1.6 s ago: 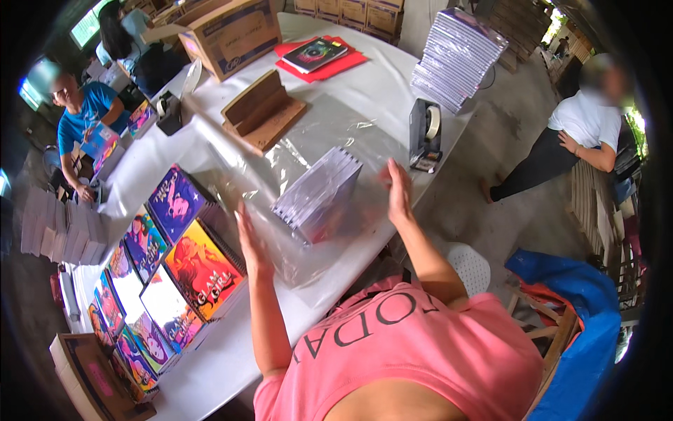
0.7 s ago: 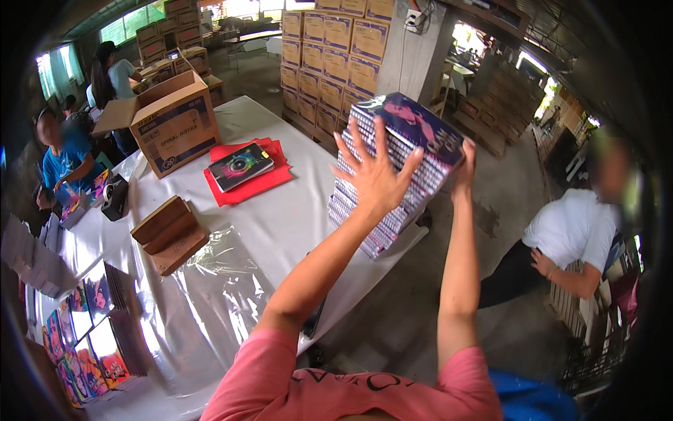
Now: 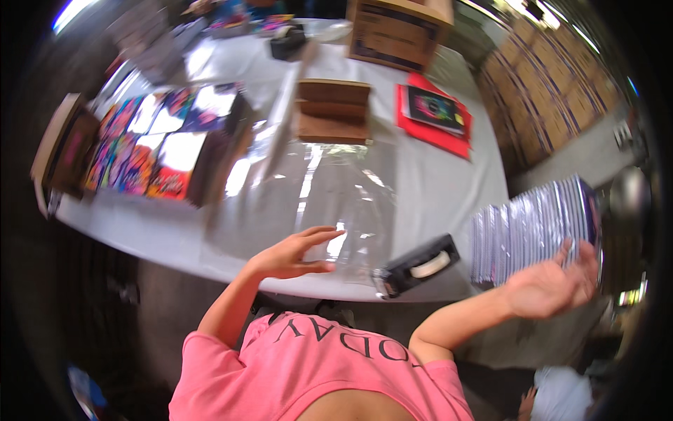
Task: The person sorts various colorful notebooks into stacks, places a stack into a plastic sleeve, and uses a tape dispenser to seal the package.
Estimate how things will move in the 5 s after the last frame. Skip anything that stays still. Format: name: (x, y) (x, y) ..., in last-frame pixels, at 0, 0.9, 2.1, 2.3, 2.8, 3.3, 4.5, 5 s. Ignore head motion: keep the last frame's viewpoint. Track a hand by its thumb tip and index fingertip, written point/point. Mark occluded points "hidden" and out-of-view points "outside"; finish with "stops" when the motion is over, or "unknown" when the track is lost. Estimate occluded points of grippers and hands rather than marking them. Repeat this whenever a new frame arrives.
stack of colorful spiral notebooks: hidden (127, 208) (91, 209) (101, 204) (96, 221) (97, 206) (94, 200) (98, 195)
orange and purple notebook: (137, 165) (137, 165) (93, 208) (107, 205) (106, 221) (109, 207) hidden hidden
green and lilac notebook: hidden (102, 168) (134, 167) (94, 145) (97, 225) hidden hidden hidden
navy rainbow-hair notebook: hidden (106, 160) (106, 160) (106, 160) (118, 162) (99, 209) hidden hidden
sunglasses girl notebook: hidden (93, 161) (93, 161) (93, 161) (93, 161) (93, 161) (88, 193) (97, 192)
maroon and orange notebook: hidden (113, 118) (113, 118) (113, 118) (113, 118) (113, 118) (113, 118) (99, 122)
left hand: (337, 267)/(347, 229) (112, 213)/(125, 201) (78, 218)/(86, 206) (86, 199)/(96, 196) (82, 223)/(92, 214) (85, 215)/(94, 205) (83, 210)/(93, 200) (87, 206)/(93, 192)
right hand: (579, 275)/(586, 261) (116, 233)/(108, 208) (129, 192)/(124, 176) (89, 162)/(87, 157) (113, 188)/(108, 171) (84, 160)/(85, 150) (77, 197)/(79, 189) (102, 124)/(102, 121)

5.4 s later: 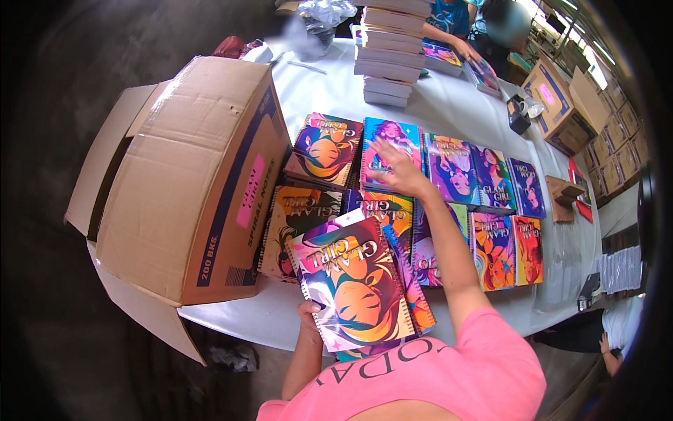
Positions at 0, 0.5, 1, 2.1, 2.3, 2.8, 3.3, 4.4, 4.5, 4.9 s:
stack of colorful spiral notebooks: (355, 286) (364, 262) (399, 290) (440, 266) (466, 251) (484, 259) (555, 259) (572, 276) stops
light blue and pink notebook: (392, 153) (369, 253) (390, 285) hidden hidden hidden hidden hidden hidden hidden
violet girl notebook: (452, 168) (452, 168) (439, 168) (447, 259) hidden hidden hidden hidden hidden hidden
teal and purple notebook: (493, 178) (493, 178) (493, 178) (505, 175) (506, 231) (487, 256) hidden hidden hidden hidden
dark purple notebook: (528, 188) (528, 188) (528, 188) (528, 188) (528, 188) (507, 181) (545, 250) hidden hidden hidden
left hand: (307, 310)/(322, 283) (298, 285)/(335, 260) (367, 321)/(374, 277) (411, 297)/(419, 270) (425, 278)/(441, 255) (462, 290)/(468, 262) (522, 285)/(528, 263) (569, 290)/(555, 255) (570, 287)/(555, 256) (569, 292)/(564, 255)
right hand: (371, 180)/(367, 156) (370, 308)/(362, 293) (432, 201)/(433, 171) (516, 197)/(515, 184) (498, 283)/(494, 268) (527, 189)/(528, 187) (576, 258)/(578, 235) (578, 288)/(582, 263) (576, 284)/(580, 260) (570, 290)/(578, 264)

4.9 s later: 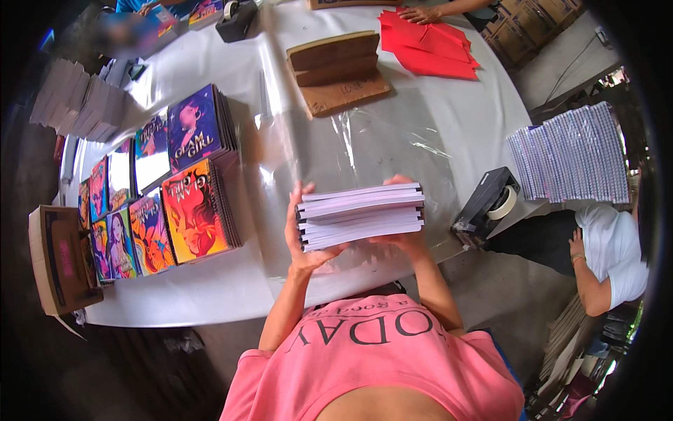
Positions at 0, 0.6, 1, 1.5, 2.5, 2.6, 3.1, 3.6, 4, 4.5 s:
stack of colorful spiral notebooks: (361, 216) (355, 212) (359, 215) (364, 202) (352, 171) stops
clear plastic wrapping sheet: (368, 177) (368, 177) (368, 177) (368, 177) (368, 177) (348, 188) (346, 191) (349, 191) (349, 184) (352, 178)
left hand: (349, 251)/(290, 189) (346, 238)/(322, 209) (350, 244)/(306, 192) (351, 228)/(321, 198) (292, 199)/(257, 181) (272, 198)/(244, 186) (260, 193)/(254, 195) (296, 203)/(288, 160) (339, 196)/(322, 143) (361, 194)/(346, 138)
right hand: (369, 241)/(398, 179) (363, 237)/(383, 189) (367, 224)/(380, 173) (366, 221)/(374, 189) (360, 180)/(366, 176) (358, 178)/(363, 175) (359, 177)/(364, 173) (358, 176)/(362, 173) (356, 175)/(362, 172) (360, 173)/(368, 171)

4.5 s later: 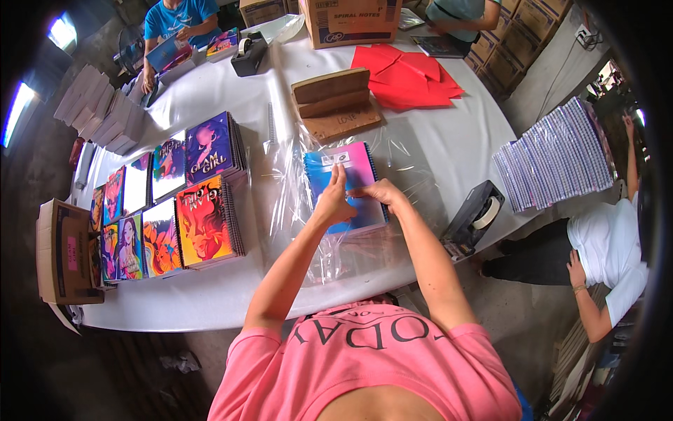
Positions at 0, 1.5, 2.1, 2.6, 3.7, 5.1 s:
clear plastic wrapping sheet: (347, 200) (348, 210) (360, 209) (360, 198) (354, 210) (360, 208)
left hand: (353, 211)/(340, 162) (324, 195)/(326, 170) (337, 222)/(337, 185) (340, 219)/(341, 180) (339, 224)/(350, 179) (338, 190)/(332, 169)
right hand: (353, 194)/(361, 194) (351, 204)/(381, 167) (403, 200)/(423, 193) (402, 204)/(407, 203) (363, 138)/(374, 123) (347, 196)/(321, 153)

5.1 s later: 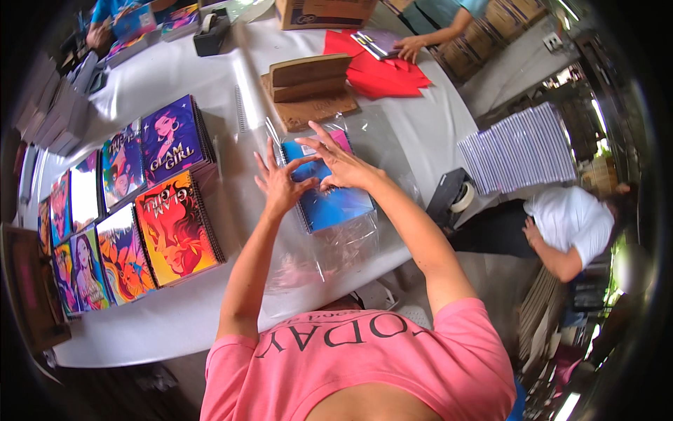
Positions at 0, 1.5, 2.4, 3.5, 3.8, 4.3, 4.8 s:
stack of colorful spiral notebooks: (327, 180) (323, 181) (318, 181) (335, 194) (338, 196) (336, 193) (342, 194)
clear plastic wrapping sheet: (327, 195) (322, 184) (319, 188) (335, 194) (338, 199) (336, 197) (342, 198)
left hand: (314, 180)/(308, 157) (321, 195)/(311, 160) (312, 196)/(275, 152) (324, 225)/(275, 208) (314, 232)/(288, 204) (314, 236)/(337, 213) (330, 260)/(349, 193)
right hand: (326, 185)/(299, 141) (455, 230)/(444, 227) (323, 179)/(346, 131) (362, 215)/(374, 159) (377, 224)/(386, 160) (368, 217)/(375, 171) (371, 232)/(364, 183)

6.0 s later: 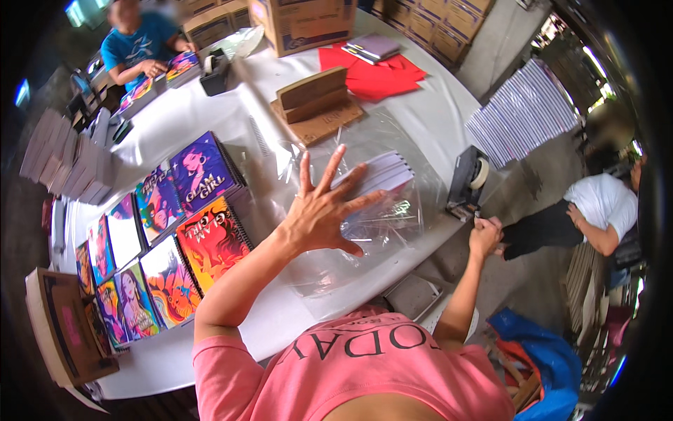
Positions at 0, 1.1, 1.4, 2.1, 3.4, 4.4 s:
left hand: (356, 257)/(385, 191) (376, 203)/(353, 182) (356, 186)/(345, 181) (342, 185)/(335, 171) (363, 208)/(378, 202) (377, 227)/(386, 194)
right hand: (474, 221)/(480, 221) (390, 188)/(384, 177) (381, 175)/(371, 153) (369, 179)/(362, 167) (470, 217)/(461, 217) (379, 207)/(378, 225)

